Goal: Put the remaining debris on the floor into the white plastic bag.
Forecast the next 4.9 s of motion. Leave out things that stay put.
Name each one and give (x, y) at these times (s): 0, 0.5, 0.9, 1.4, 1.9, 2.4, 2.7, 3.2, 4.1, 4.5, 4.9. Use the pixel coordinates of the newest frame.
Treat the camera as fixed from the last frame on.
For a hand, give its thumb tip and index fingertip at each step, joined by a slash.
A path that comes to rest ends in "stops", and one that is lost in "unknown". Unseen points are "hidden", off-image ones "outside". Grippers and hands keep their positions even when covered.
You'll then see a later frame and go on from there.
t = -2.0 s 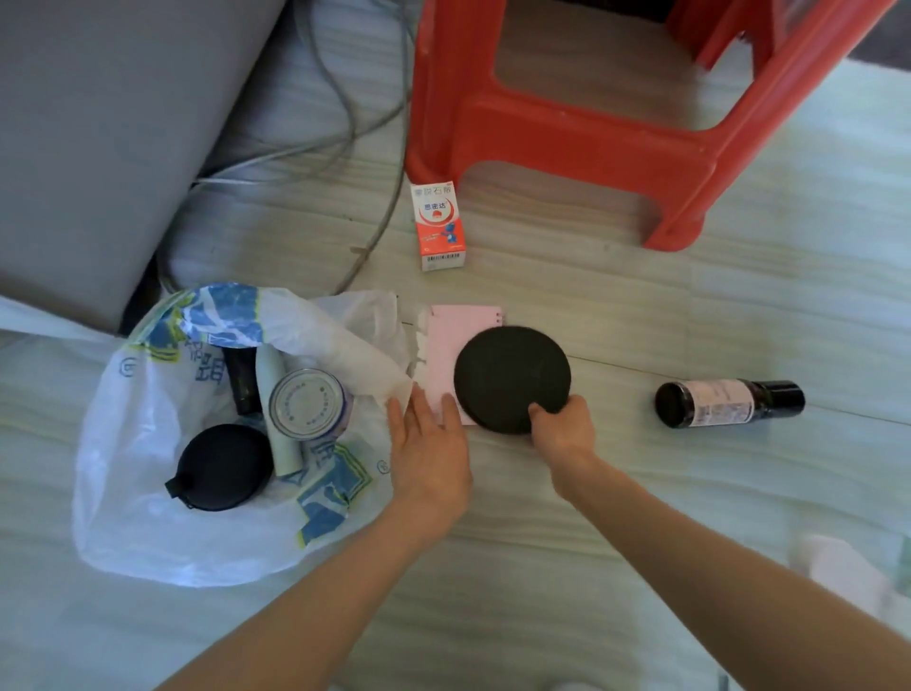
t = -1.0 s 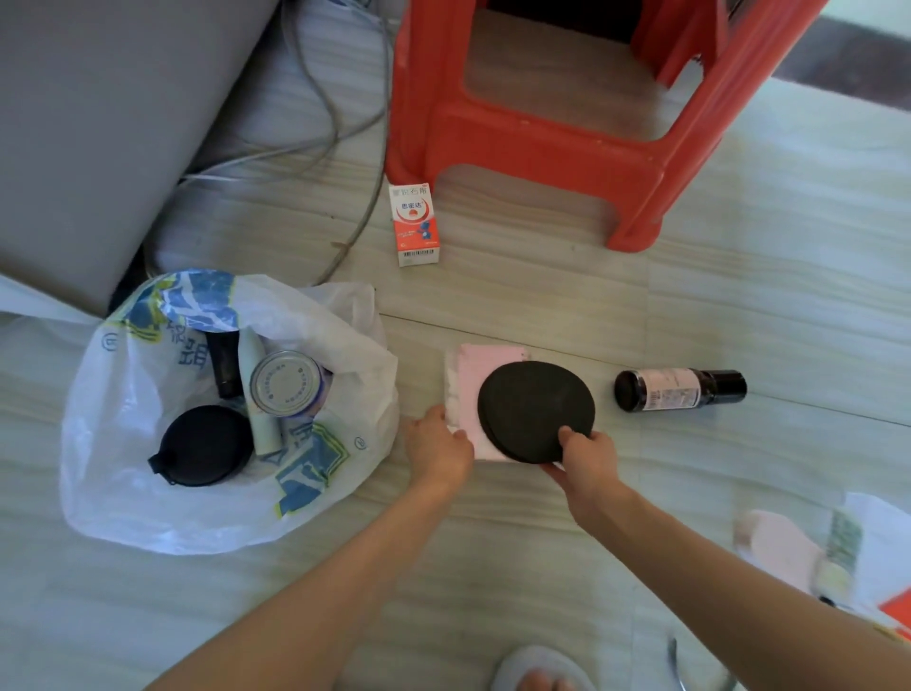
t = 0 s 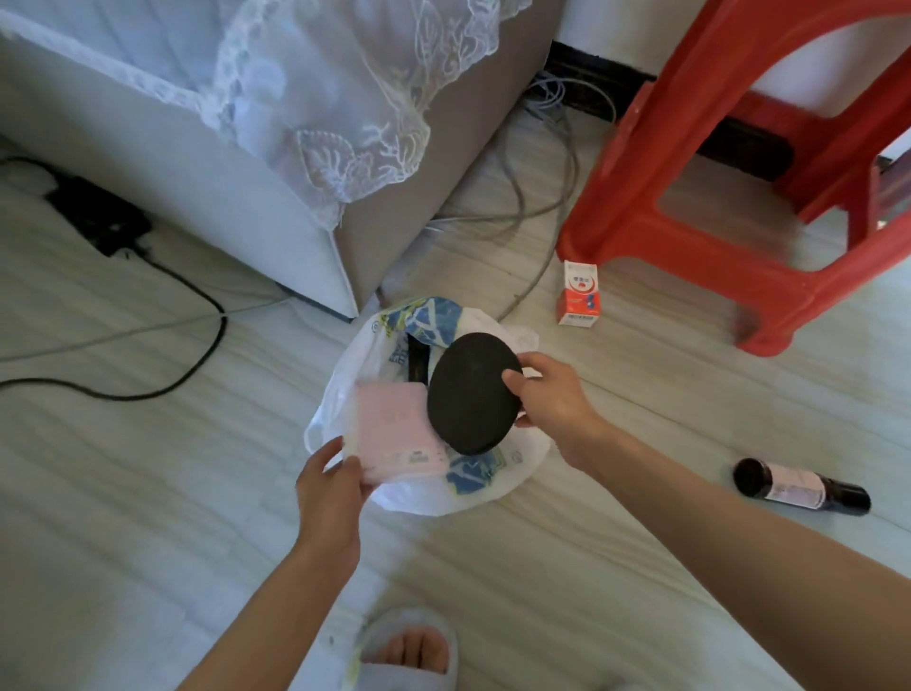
black round flat disc: (474, 392) (452, 370) (452, 356) stops
pink flat packet: (396, 430) (381, 410) stops
small orange and white carton: (578, 293) (578, 293) (578, 293) (578, 293) (595, 308) (637, 387) (651, 424) (455, 404) (384, 358) stops
brown bottle with black cap: (801, 487) (801, 487) (801, 487) (801, 487) (792, 470) (759, 460) (731, 474) (596, 421) (419, 384) (427, 386) (431, 381)
left hand: (359, 462)/(349, 435) (369, 451)/(356, 430) (529, 414)/(521, 367) (581, 384)/(588, 340) (580, 375)/(589, 329) (620, 414)/(623, 385) (631, 443)/(631, 407) (463, 429)/(433, 401) (322, 363)/(321, 372) (336, 339)/(330, 345) (345, 352)/(334, 339)
right hand: (508, 367)/(502, 357) (492, 400)/(491, 388) (643, 395)/(651, 360) (734, 506)/(759, 487) (735, 478)/(743, 488) (758, 471)/(782, 465) (714, 477)/(736, 476) (580, 421)/(594, 401) (417, 456)/(432, 401) (430, 449)/(442, 410) (530, 374)/(568, 378)

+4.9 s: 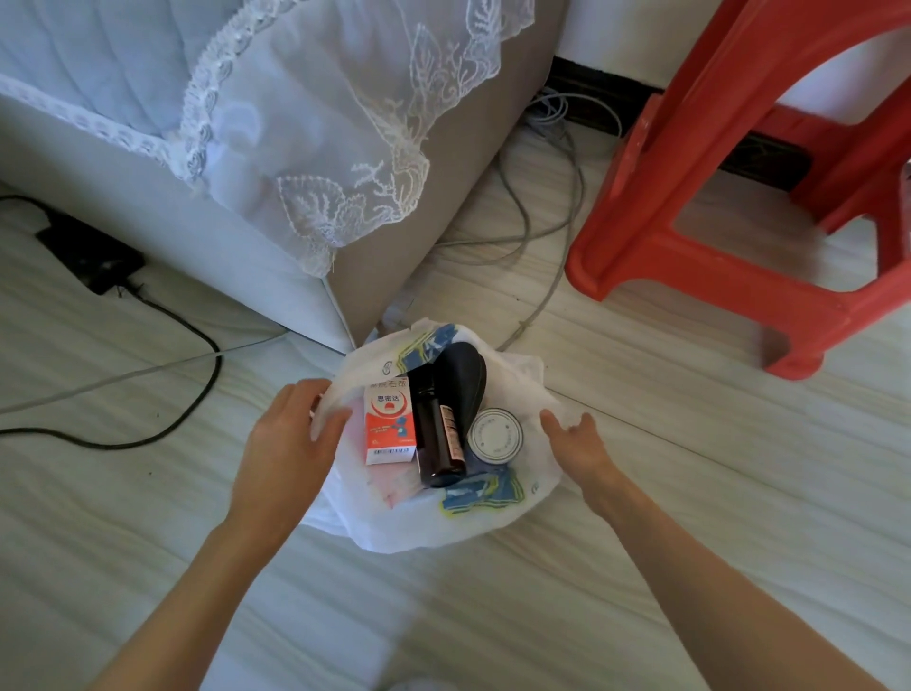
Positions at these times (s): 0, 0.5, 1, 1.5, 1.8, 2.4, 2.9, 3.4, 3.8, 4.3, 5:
black round flat disc: (461, 379) (464, 383) (770, 423) (851, 490) (835, 489) stops
pink flat packet: (390, 480) (413, 476) (612, 520) (812, 564) hidden hidden hidden hidden hidden hidden hidden
small orange and white carton: (389, 420) (408, 420) (706, 451) (754, 473) (734, 465) stops
brown bottle with black cap: (437, 430) (454, 432) (745, 457) (819, 518) stops
white plastic bag: (434, 439) (479, 422) (755, 436) (837, 511) (820, 500) stops
small green patterned tube: outside outside outside outside outside outside outside outside outside outside (851, 509)
left hand: (343, 402)/(331, 386) (362, 346)/(351, 384) (670, 313)/(643, 338) (783, 415)/(755, 404) outside unknown
right hand: (544, 413)/(585, 414) (637, 386)/(650, 420) outside outside outside unknown

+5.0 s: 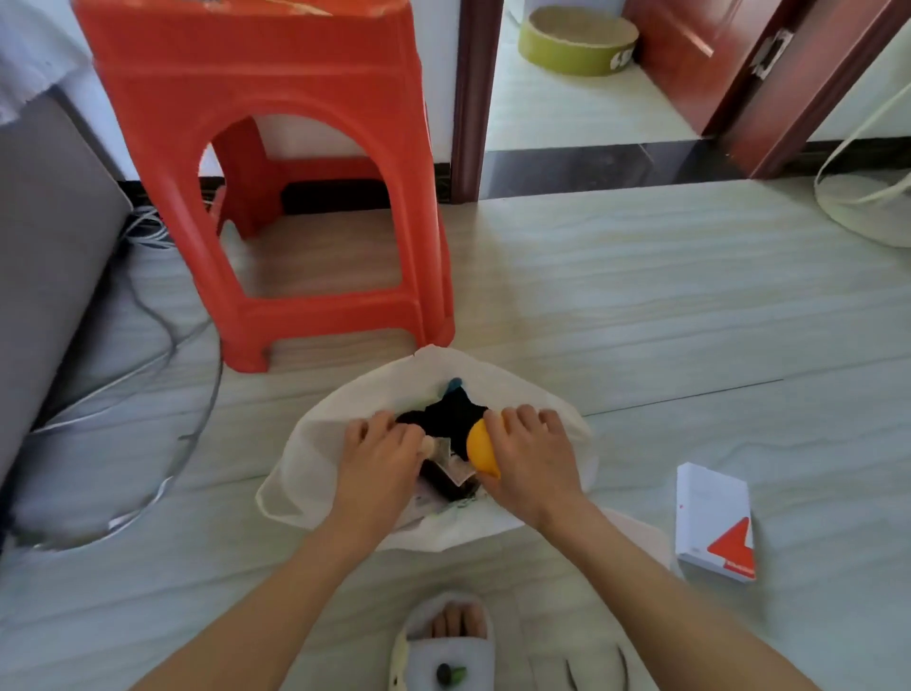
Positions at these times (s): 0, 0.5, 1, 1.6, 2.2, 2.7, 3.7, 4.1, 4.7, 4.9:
yellow plastic container: (485, 446) (495, 437) (514, 457) (521, 487) stops
pale pink rounded case: (641, 541) (641, 541) (641, 541) (641, 541) (638, 551) (591, 495) (426, 430) (413, 408) stops
white box with red triangle: (715, 521) (715, 521) (715, 521) (715, 521) (720, 514) (684, 481) (484, 430) stops
left hand: (411, 463)/(407, 457) (398, 378)/(396, 376) (408, 364)/(407, 358) (560, 509)/(577, 471) (602, 584)/(642, 545) (618, 504)/(582, 467) (443, 481)/(440, 438) (550, 582)/(570, 545) (535, 675)/(592, 616) (536, 653)/(591, 617)
right hand: (485, 493)/(498, 437) (514, 480)/(511, 432) (541, 492)/(535, 447) (635, 563)/(658, 515) (690, 540)/(734, 519) (702, 507)/(703, 490) (480, 464)/(493, 444) (607, 575)/(614, 543) outside outside/(635, 676)

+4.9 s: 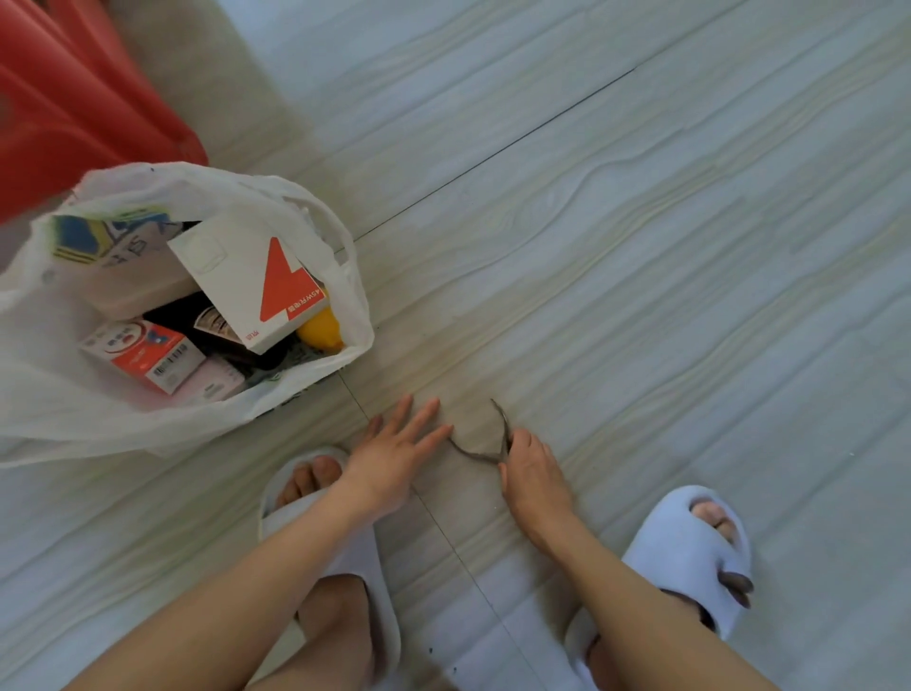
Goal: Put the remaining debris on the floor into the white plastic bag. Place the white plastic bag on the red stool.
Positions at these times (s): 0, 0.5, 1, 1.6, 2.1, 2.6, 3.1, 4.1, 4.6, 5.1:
pink flat packet: (208, 383) (208, 383) (208, 383) (208, 383) (208, 383) (87, 375) hidden hidden hidden hidden
small orange and white carton: (145, 353) (145, 353) (145, 353) (145, 353) (145, 353) (21, 326) hidden hidden hidden hidden
brown bottle with black cap: (219, 326) (219, 326) (219, 326) (219, 326) (219, 326) (85, 276) hidden hidden hidden hidden
white plastic bag: (182, 313) (182, 313) (182, 313) (182, 313) (213, 317) (90, 264) hidden hidden hidden hidden
yellow plastic container: (322, 329) (322, 329) (322, 329) (322, 329) (322, 329) (227, 271) hidden hidden hidden hidden
pale pink rounded case: (139, 282) (139, 282) (139, 282) (139, 282) (139, 282) outside hidden hidden hidden hidden
white box with red triangle: (251, 279) (251, 279) (251, 279) (251, 279) (251, 279) (128, 217) hidden hidden hidden hidden
metal nippers: (488, 440) (501, 426) (496, 405) (179, 325) (178, 332) hidden hidden hidden hidden hidden
left hand: (405, 467)/(452, 413) (410, 468)/(429, 405) (419, 440)/(423, 408) (0, 429)/outside (80, 383)/(76, 387) outside unknown
right hand: (503, 459)/(508, 441) (513, 448)/(514, 431) (521, 414)/(511, 408) (185, 314)/(185, 305) (297, 215)/(345, 206) (236, 139)/(244, 171) unknown

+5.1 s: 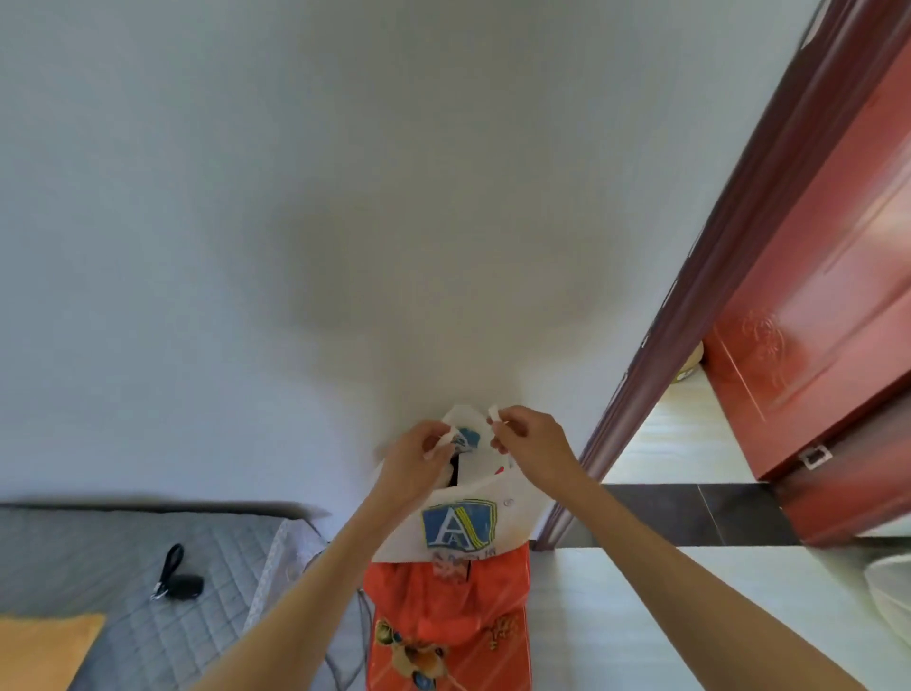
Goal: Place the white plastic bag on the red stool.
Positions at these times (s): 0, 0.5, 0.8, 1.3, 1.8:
left hand: (446, 444)/(450, 429) (483, 535)/(513, 502) (455, 530)/(452, 500) (433, 505)/(433, 507) (363, 620)/(408, 579)
right hand: (495, 420)/(486, 424) (493, 423)/(486, 416) (456, 439)/(438, 426) (472, 542)/(513, 491) (554, 545)/(550, 534)

